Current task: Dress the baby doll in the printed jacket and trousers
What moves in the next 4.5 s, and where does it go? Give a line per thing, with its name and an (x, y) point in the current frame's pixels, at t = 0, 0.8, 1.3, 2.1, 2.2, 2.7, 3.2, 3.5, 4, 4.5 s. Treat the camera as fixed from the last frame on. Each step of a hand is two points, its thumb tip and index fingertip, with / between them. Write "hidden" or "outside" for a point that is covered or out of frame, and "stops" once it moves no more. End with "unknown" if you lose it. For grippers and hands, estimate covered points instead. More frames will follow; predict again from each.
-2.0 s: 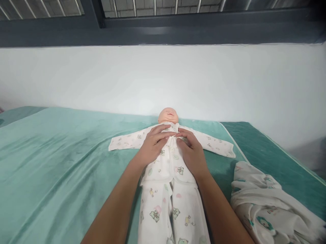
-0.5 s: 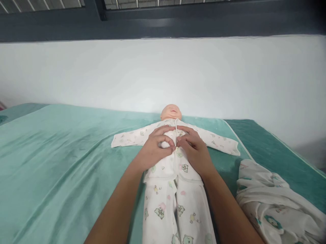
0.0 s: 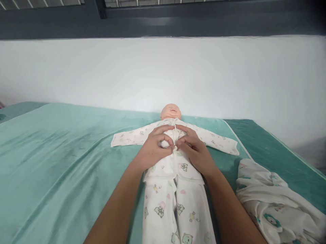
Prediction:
white printed baby jacket: (174, 151) (174, 151) (175, 151) (175, 150) (175, 150) (173, 147) (145, 144) (150, 139) (150, 137) (146, 139)
left hand: (172, 148)/(175, 150) (176, 144)/(180, 148) (177, 150)/(177, 144) (175, 149)/(177, 148) (176, 149)/(177, 149) (168, 136)/(166, 140) (139, 127)/(138, 130) (154, 129)/(152, 124) (150, 129)/(152, 126) (138, 130)/(145, 125)
right hand: (178, 142)/(176, 150) (179, 140)/(175, 146) (179, 139)/(177, 146) (174, 143)/(178, 145) (174, 143)/(178, 146) (184, 135)/(184, 140) (192, 132)/(192, 127) (188, 134)/(187, 127) (191, 134)/(189, 127) (190, 134)/(183, 129)

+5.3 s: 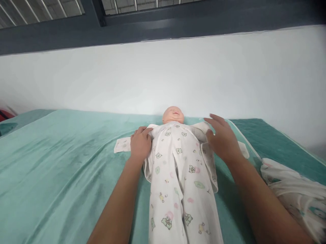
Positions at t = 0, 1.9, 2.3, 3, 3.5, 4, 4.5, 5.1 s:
baby doll: (173, 117) (173, 117) (166, 120) (173, 119) (186, 117) (176, 121) stops
white printed baby jacket: (151, 147) (147, 157) (143, 163) (142, 159) (151, 159) (146, 163) (213, 154) (223, 160)
left hand: (146, 135)/(153, 130) (146, 142)/(147, 133) (144, 143)/(148, 132) (136, 139)/(141, 131) (132, 142)/(135, 131) (140, 141)/(146, 135) (138, 142)/(144, 129) (204, 137)/(204, 139)
right hand: (207, 133)/(201, 120) (199, 141)/(194, 131) (167, 132)/(161, 125) (147, 140)/(150, 134) (158, 130)/(164, 127) (167, 124)/(165, 123) (211, 137)/(208, 130) (212, 134)/(209, 136)

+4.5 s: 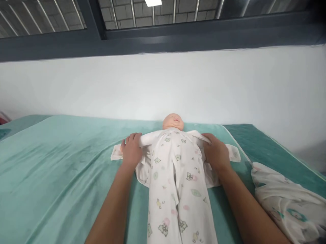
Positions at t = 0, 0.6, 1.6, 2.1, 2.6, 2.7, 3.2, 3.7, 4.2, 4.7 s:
baby doll: (173, 126) (172, 126) (155, 122) (154, 124) (151, 125) (155, 127) (160, 128) stops
white printed baby jacket: (206, 159) (214, 165) (210, 160) (210, 159) (206, 157) (207, 162) stops
white printed baby trousers: (178, 197) (178, 197) (178, 197) (178, 197) (178, 197) (178, 197) (178, 197) (167, 186) stops
left hand: (135, 148)/(142, 135) (199, 143)/(199, 145) (181, 135)/(184, 132) (180, 134)/(182, 132) (179, 133)/(182, 129) (184, 136)/(186, 132) (191, 141)/(189, 139) (159, 138)/(160, 133) (158, 139)/(160, 139) (154, 142)/(156, 143)
right hand: (205, 142)/(203, 135) (206, 140)/(204, 141) (215, 137)/(214, 135) (214, 136)/(209, 132) (220, 138)/(216, 133) (226, 138)/(226, 133) (198, 137)/(194, 132) (181, 142)/(176, 134) (177, 144)/(173, 134) (177, 143)/(173, 134)

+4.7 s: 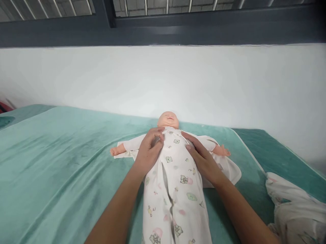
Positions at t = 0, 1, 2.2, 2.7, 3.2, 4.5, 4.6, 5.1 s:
white printed baby trousers: (174, 190) (177, 191) (180, 223) outside outside (189, 239) (189, 242) outside
left hand: (161, 142)/(164, 143) (161, 139)/(163, 141) (174, 145)/(173, 147) (174, 145)/(170, 150) (158, 174)/(156, 184) (166, 164)/(161, 159) (165, 166)/(161, 166) (172, 207)/(162, 202)
right hand: (187, 145)/(182, 135) (188, 145)/(183, 135) (179, 156)/(185, 151) (198, 171)/(215, 185) (194, 168)/(204, 178) (192, 178)/(197, 177) (192, 178)/(199, 179) (195, 177)/(198, 179)

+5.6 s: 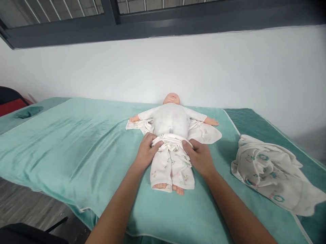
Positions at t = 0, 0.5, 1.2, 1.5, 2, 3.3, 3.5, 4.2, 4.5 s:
white printed baby trousers: (172, 163) (173, 163) (174, 164) (174, 166) (176, 167) (171, 206) (171, 228) (182, 216) (180, 197)
left hand: (162, 141)/(158, 145) (161, 144)/(157, 150) (164, 159)/(159, 153) (163, 156)/(159, 152) (178, 204)/(162, 164) outside/(153, 236) unknown
right hand: (183, 142)/(195, 152) (182, 137)/(190, 148) (185, 145)/(197, 157) (185, 153)/(196, 164) (187, 148)/(196, 160) outside unknown

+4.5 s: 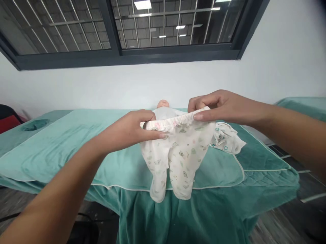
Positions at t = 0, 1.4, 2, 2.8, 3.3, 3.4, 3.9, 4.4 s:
baby doll: (164, 113) (164, 113) (161, 114) (119, 117) stops
white printed baby jacket: (183, 123) (183, 123) (183, 123) (183, 123) (183, 123) (170, 127) (167, 124) (175, 122)
white printed baby trousers: (176, 149) (151, 158) (138, 163) (138, 163) (138, 163) (140, 164) (155, 148) (175, 145)
left hand: (166, 134)/(153, 132) (148, 132)/(144, 131) (156, 115)/(158, 118) (112, 117)/(115, 121) (125, 128)/(125, 126) (132, 140)/(133, 135) (151, 132)/(156, 129) (167, 116)/(165, 109)
right hand: (193, 120)/(206, 122) (157, 132)/(157, 133) (160, 105)/(162, 107) (124, 107)/(125, 106) (151, 112)/(156, 115) (156, 117)/(162, 117) (156, 120)/(159, 122) (180, 138)/(177, 127)

